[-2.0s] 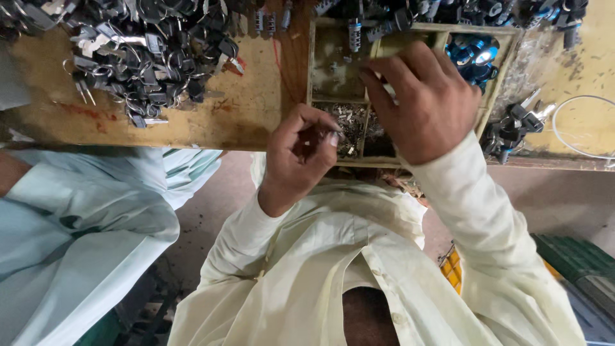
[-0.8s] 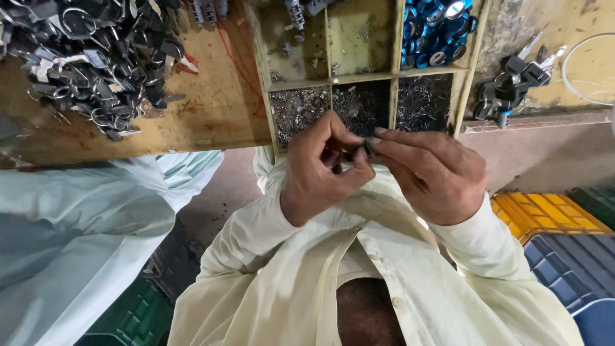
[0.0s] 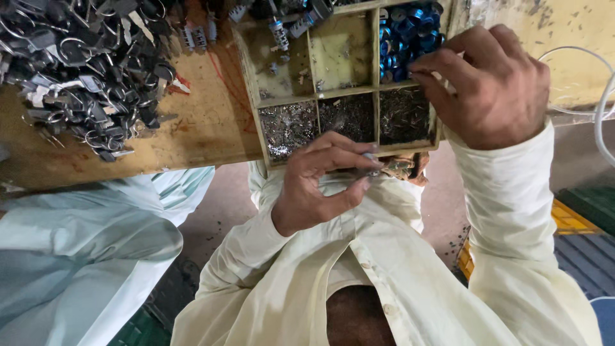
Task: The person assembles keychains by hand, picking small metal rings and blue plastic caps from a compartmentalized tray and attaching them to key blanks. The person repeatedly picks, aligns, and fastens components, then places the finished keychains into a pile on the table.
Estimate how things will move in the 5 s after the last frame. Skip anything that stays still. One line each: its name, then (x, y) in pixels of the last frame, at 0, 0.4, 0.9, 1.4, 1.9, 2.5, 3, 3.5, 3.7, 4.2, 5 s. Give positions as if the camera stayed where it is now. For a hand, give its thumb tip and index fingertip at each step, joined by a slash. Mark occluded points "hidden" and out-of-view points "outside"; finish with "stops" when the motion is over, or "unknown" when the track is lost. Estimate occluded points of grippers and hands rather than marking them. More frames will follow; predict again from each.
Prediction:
grey lock cylinder: (371, 163) (369, 154) (370, 153) (386, 169) (371, 158) (331, 175) (348, 182) hidden hidden hidden hidden
blue lock cap: hidden (378, 150) (376, 155) (396, 172) (380, 159) (340, 176) hidden hidden hidden hidden hidden
bunch of black-headed keys: (483, 100) (483, 100) (483, 100) (483, 100) (496, 69) (376, 159) hidden hidden hidden hidden hidden
left hand: (360, 183)/(369, 163) (362, 172)/(373, 149) (363, 172)/(368, 143) (386, 184)/(391, 160) (372, 168)/(378, 149) (334, 186)/(338, 167) (343, 192)/(339, 153) (312, 142)/(303, 128) (310, 137)/(302, 127) (296, 146)/(288, 135) (300, 161)/(297, 147)
right hand: (421, 74)/(433, 73) (385, 158)/(397, 159) (390, 162)/(388, 150) (440, 142)/(447, 132) (492, 96)/(505, 73) (400, 194)/(385, 176) (398, 194)/(375, 179) (420, 112)/(412, 95) (370, 125)/(365, 110) (344, 141)/(340, 127) (332, 144)/(330, 138)

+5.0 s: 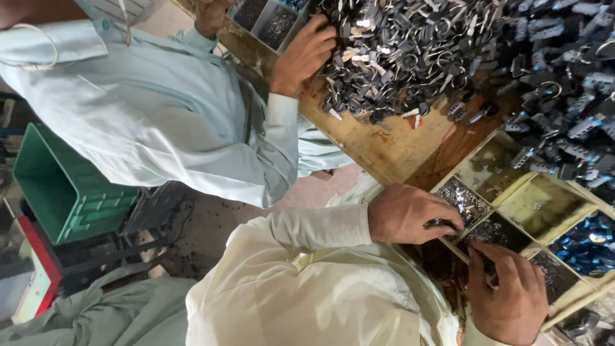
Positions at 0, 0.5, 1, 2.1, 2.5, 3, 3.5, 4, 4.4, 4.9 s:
grey lock cylinder: hidden (485, 260) (490, 268) (508, 287) (521, 291) hidden hidden hidden hidden (462, 214)
left hand: (448, 235)/(457, 226) (468, 258)/(479, 250) (475, 267)/(485, 263) (489, 288)/(498, 278) (505, 282)/(515, 286) (498, 263)/(514, 274) (498, 265)/(515, 275) (470, 275)/(483, 272) (466, 257)/(483, 260) (460, 218)/(462, 209)
right hand: (474, 251)/(481, 247) (490, 270)/(518, 261) (496, 280)/(517, 275) (528, 296)/(544, 294) (532, 300)/(548, 303) (517, 287)/(525, 281) (507, 263)/(515, 255) (495, 259)/(503, 250) (478, 257)/(485, 246) (538, 202)/(547, 196)

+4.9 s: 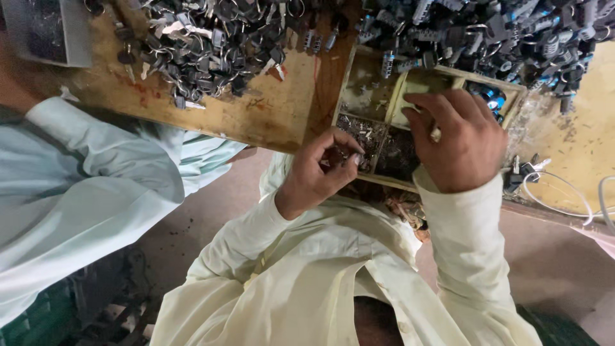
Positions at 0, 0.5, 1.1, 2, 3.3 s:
grey lock cylinder: (357, 157) (353, 149) (363, 147) (393, 187) (418, 202)
left hand: (356, 162)/(354, 152) (355, 155)/(353, 144) (360, 152)/(358, 142) (379, 188)/(375, 178) (404, 212)/(420, 191)
right hand: (408, 111)/(412, 103) (394, 94)/(381, 82) (387, 106)/(380, 90) (400, 192)/(406, 176) (490, 152)/(493, 149)

